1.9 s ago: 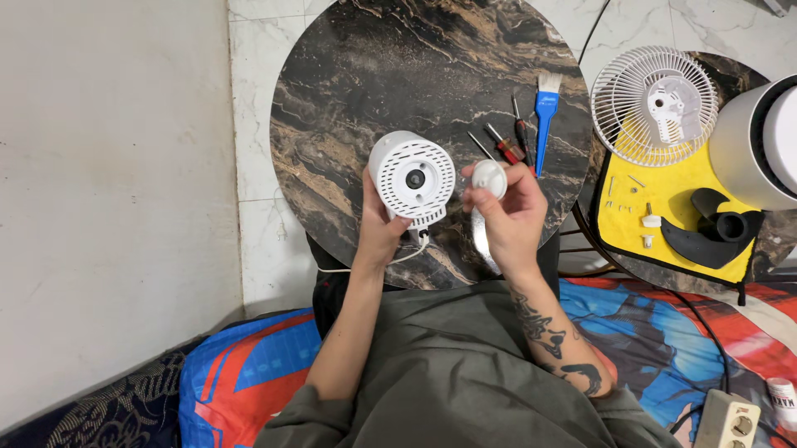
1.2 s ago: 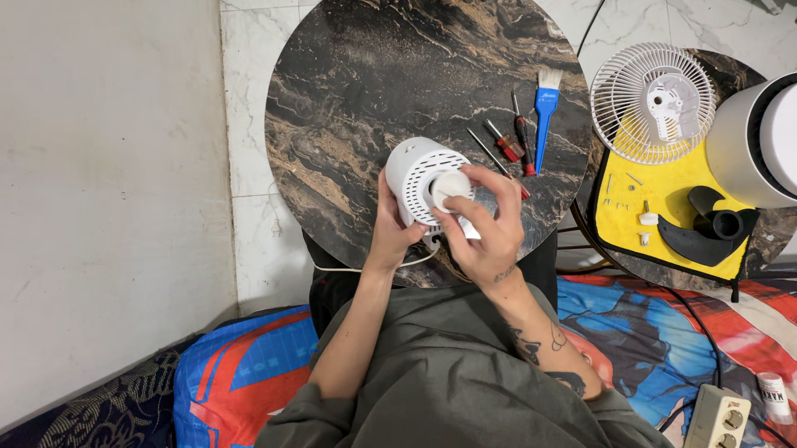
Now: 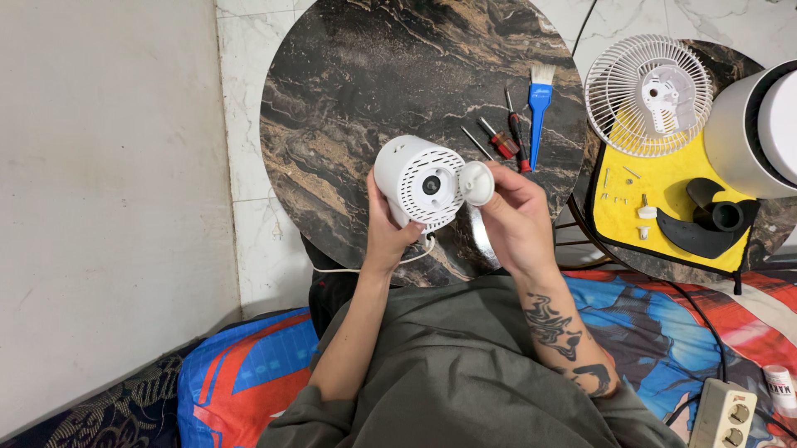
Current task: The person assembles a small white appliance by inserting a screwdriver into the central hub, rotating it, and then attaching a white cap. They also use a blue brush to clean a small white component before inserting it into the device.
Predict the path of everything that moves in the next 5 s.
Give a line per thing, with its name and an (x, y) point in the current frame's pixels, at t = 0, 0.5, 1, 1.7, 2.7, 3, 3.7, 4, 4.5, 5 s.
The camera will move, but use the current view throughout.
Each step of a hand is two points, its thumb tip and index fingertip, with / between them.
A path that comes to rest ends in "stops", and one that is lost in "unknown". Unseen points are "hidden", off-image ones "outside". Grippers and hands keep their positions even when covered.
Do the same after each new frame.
white fan motor housing: (418, 182) (422, 181) (421, 182) (421, 183) (438, 185) (432, 178) (425, 180) (425, 175) (430, 179) (420, 169)
round white cap: (476, 183) (454, 189) (444, 192) (439, 191) (449, 193) (438, 194) (431, 199) (428, 191) (432, 194) hidden
left hand: (426, 219)/(387, 158) (433, 218)/(389, 158) (433, 222)/(389, 160) (430, 222)/(390, 159) (425, 217)/(400, 152) (431, 205)/(395, 141) (422, 203)/(384, 147) (416, 196)/(381, 143) (423, 190)/(395, 144) (444, 204)/(370, 130)
right hand: (479, 192)/(472, 175) (456, 198)/(463, 189) (445, 201)/(454, 185) (446, 199)/(457, 178) (450, 196)/(440, 139) (440, 199)/(434, 130) (428, 206)/(420, 135) (430, 196)/(425, 123) (432, 198)/(438, 136) (455, 197)/(445, 130)

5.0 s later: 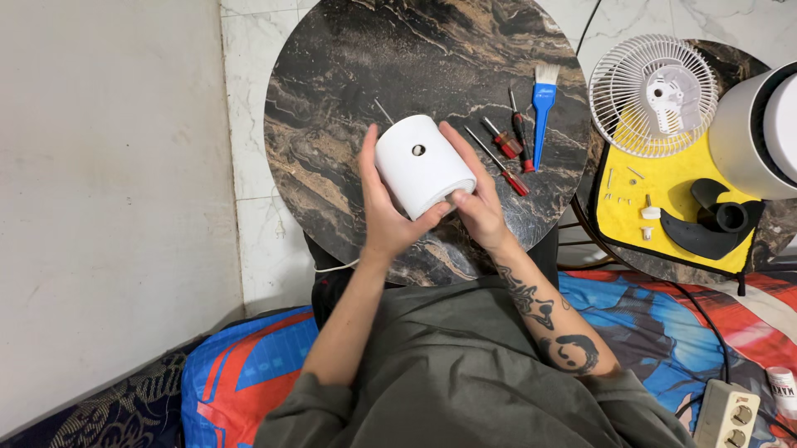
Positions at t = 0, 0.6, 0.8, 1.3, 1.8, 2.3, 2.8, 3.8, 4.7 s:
white fan motor housing: (421, 168) (417, 182) (421, 180) (409, 187) (420, 179) (423, 167) stops
small white plastic knob: (646, 234) (646, 234) (646, 234) (646, 234) (646, 234) (646, 234) (679, 234) (488, 178) (465, 168)
blue-handled brush: (543, 107) (543, 107) (543, 107) (543, 107) (543, 107) (543, 107) (543, 107) (541, 100) (561, 98)
left hand: (444, 203)/(371, 129) (433, 218)/(426, 140) (433, 223)/(428, 135) (380, 214)/(348, 161) (389, 204)/(368, 156) (561, 239)/(568, 205) (639, 222)/(655, 207) (472, 188)/(472, 169) (459, 180)/(453, 161)
right hand: (456, 196)/(446, 129) (448, 201)/(448, 171) (448, 201)/(449, 172) (426, 228)/(450, 146) (434, 221)/(455, 144) (544, 218)/(577, 180) (659, 239)/(683, 234) (529, 151)/(540, 137) (566, 100)/(573, 98)

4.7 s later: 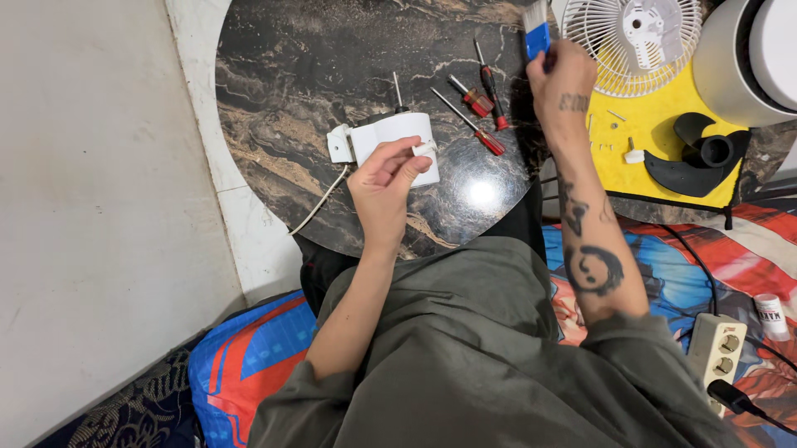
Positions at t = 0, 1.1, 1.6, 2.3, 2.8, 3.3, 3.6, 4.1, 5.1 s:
small white plastic knob: (425, 149) (430, 161) (427, 163) (412, 168) (414, 171) (418, 169) (424, 165) (416, 165) (402, 166)
blue-handled brush: (538, 45) (502, 201) (492, 193) (481, 197) (489, 198) (515, 191) (522, 169) (497, 198) (474, 205)
left hand: (426, 159)/(417, 139) (433, 169)/(424, 151) (426, 173)/(420, 158) (403, 158)/(419, 152) (404, 161)/(420, 158) (410, 163)/(416, 147) (421, 172)/(419, 145) (424, 183)/(409, 148) (391, 171)/(393, 155)
right hand: (541, 48)/(549, 44) (479, 183)/(483, 176) (475, 180)/(479, 180) (463, 182)/(479, 185) (468, 179)/(478, 182) (477, 178)/(491, 178) (498, 163)/(519, 164) (481, 187)/(497, 187) (461, 195)/(458, 195)

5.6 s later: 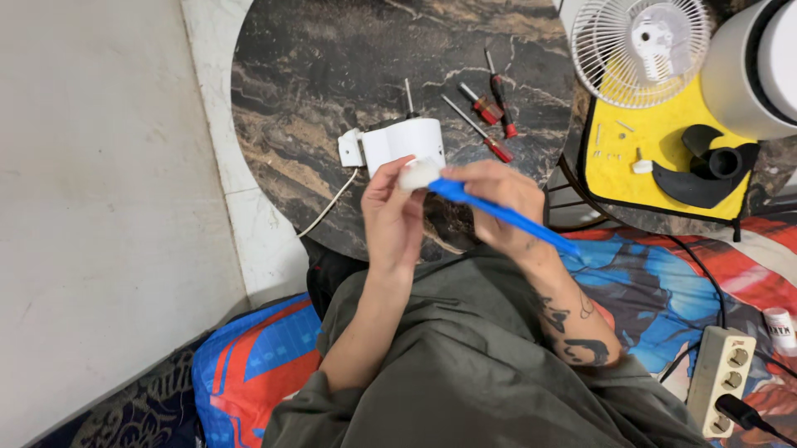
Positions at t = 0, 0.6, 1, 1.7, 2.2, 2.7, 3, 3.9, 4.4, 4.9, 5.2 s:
small white plastic knob: (413, 170) (414, 170) (414, 178) (421, 183) (421, 180) (423, 181) (421, 184) (434, 189) (429, 187) (436, 195) (435, 193)
blue-handled brush: (479, 205) (486, 216) (495, 216) (511, 226) (499, 239) (501, 241) (505, 217) (496, 248) (506, 249) (509, 247) (501, 249)
left hand: (403, 176)/(410, 164) (400, 174)/(406, 179) (400, 177)/(404, 186) (413, 187)/(407, 192) (414, 187)/(408, 191) (418, 192)/(408, 194) (425, 190)/(415, 192) (434, 200)/(420, 190) stops
right hand: (464, 191)/(475, 193) (467, 205)/(467, 201) (461, 208)/(464, 204) (445, 195)/(457, 189) (443, 197)/(449, 193) (446, 199)/(452, 197) (454, 182)/(461, 182) (449, 190)/(457, 190) stops

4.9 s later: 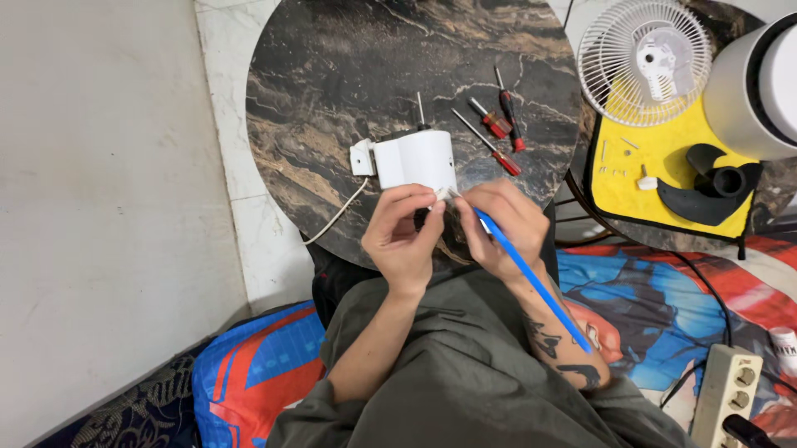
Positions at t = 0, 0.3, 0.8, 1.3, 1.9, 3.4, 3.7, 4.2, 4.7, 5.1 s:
blue-handled brush: (509, 250) (502, 252) (491, 250) (514, 240) (494, 247) (525, 230) (501, 251) (512, 232) (514, 224) (507, 233)
left hand: (440, 200)/(430, 192) (437, 200)/(426, 191) (431, 199)/(419, 189) (425, 197)/(424, 192) (418, 197)/(418, 203) (423, 197)/(430, 187) (428, 198)/(438, 188) (421, 196)/(427, 183) (433, 201)/(425, 190) (419, 196)/(417, 196)
right hand: (455, 194)/(461, 194) (450, 196)/(457, 196) (449, 202)/(453, 200) (454, 198)/(465, 190) (449, 195)/(458, 193) (470, 189)/(481, 183) (452, 200)/(461, 194) (457, 190)/(464, 183) stops

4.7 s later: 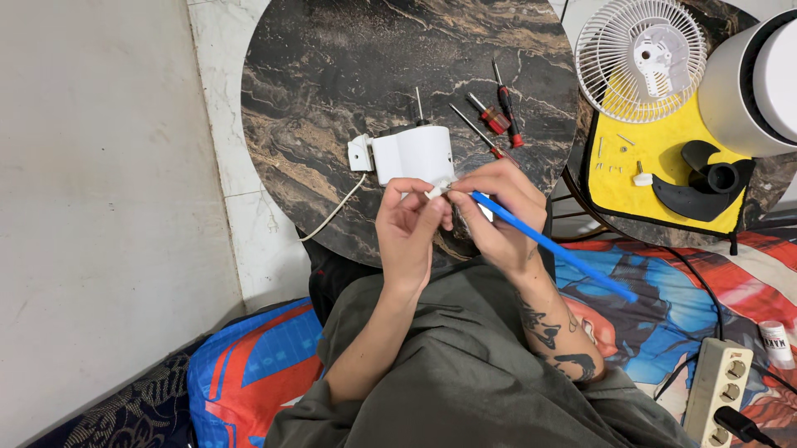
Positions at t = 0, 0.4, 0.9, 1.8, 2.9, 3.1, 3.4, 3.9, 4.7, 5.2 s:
small white plastic knob: (436, 192) (437, 188) (428, 188) (427, 196) (414, 186) (415, 192) (413, 204) (456, 184) (457, 164) (454, 165)
blue-handled brush: (517, 224) (510, 232) (489, 232) (488, 237) (603, 139) (561, 125) (537, 116) stops
left hand: (436, 200)/(428, 190) (422, 195)/(420, 195) (412, 196)/(407, 203) (411, 198)/(407, 207) (403, 193)/(402, 187) (411, 198)/(410, 181) (416, 209)/(414, 187) (436, 190)/(444, 175) (448, 212)/(409, 131) (445, 208)/(411, 132)
right hand: (453, 193)/(462, 186) (456, 194)/(463, 185) (446, 193)/(449, 186) (444, 199)/(448, 190) (582, 157)/(585, 156) (562, 145)/(573, 140) (552, 132)/(567, 119) (466, 190)/(462, 174) (466, 168)/(463, 153) (458, 171)/(460, 155)

